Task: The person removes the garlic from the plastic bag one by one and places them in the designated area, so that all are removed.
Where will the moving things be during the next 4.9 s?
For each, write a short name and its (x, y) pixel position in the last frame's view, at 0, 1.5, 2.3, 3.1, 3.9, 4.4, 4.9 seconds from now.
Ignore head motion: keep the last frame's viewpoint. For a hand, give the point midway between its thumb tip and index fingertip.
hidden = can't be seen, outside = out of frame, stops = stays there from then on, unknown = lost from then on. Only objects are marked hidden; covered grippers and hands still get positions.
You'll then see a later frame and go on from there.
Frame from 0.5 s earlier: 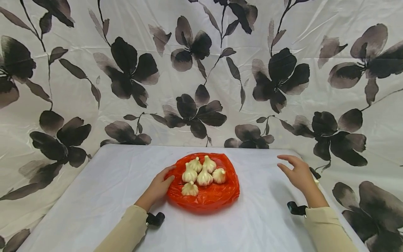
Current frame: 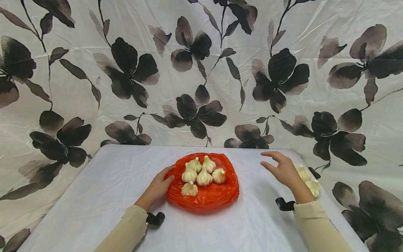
right hand: (254, 157) (222, 156) (212, 154) (203, 158) (197, 165) (197, 168) (195, 170)

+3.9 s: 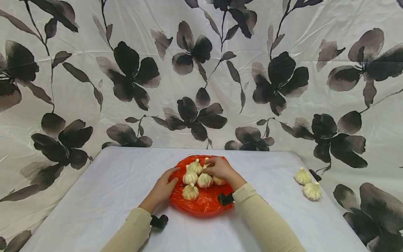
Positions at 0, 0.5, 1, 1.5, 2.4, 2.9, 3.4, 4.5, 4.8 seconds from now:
white garlic bulb: (205, 181) (205, 181) (203, 182) (204, 180) (212, 172) (220, 167) (231, 163) (256, 159) (262, 160)
right hand: (197, 167) (197, 170) (196, 172) (197, 170) (205, 161) (212, 156) (223, 152) (249, 151) (256, 151)

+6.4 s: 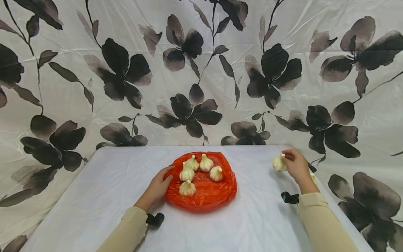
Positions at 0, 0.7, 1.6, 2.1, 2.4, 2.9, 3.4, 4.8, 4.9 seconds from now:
white garlic bulb: (280, 163) (284, 169) stops
right hand: (275, 154) (279, 159) (280, 161) (279, 161) (278, 159) (270, 156) (260, 154) (223, 159) (219, 160)

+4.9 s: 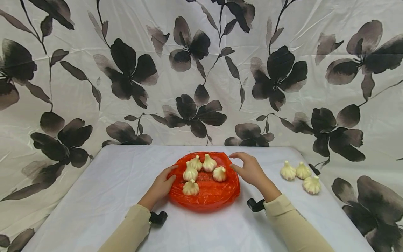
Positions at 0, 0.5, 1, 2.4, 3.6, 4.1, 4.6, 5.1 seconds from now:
white garlic bulb: (190, 188) (190, 188) (190, 188) (190, 189) (194, 185) (201, 181) (208, 177) (218, 174)
right hand: (223, 160) (210, 165) (199, 171) (185, 182) (188, 174) (193, 170) (201, 166) (209, 163)

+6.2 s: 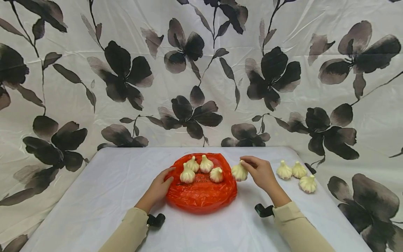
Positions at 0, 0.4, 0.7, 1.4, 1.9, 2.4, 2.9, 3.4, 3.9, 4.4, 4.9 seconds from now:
white garlic bulb: (239, 172) (248, 171) (254, 172) (269, 175) (278, 177) (285, 179) (289, 181) (292, 183) stops
right hand: (234, 160) (243, 159) (250, 160) (266, 163) (275, 165) (281, 167) (285, 169) (287, 171) (288, 173) (288, 174) (283, 170)

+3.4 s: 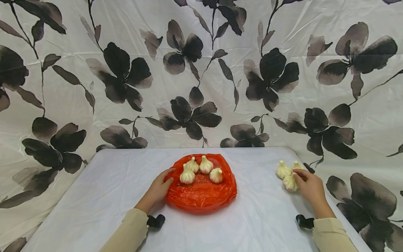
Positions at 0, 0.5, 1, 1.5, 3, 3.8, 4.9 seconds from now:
right hand: (286, 171) (287, 173) (287, 174) (282, 170) (233, 161) (212, 166) (210, 170)

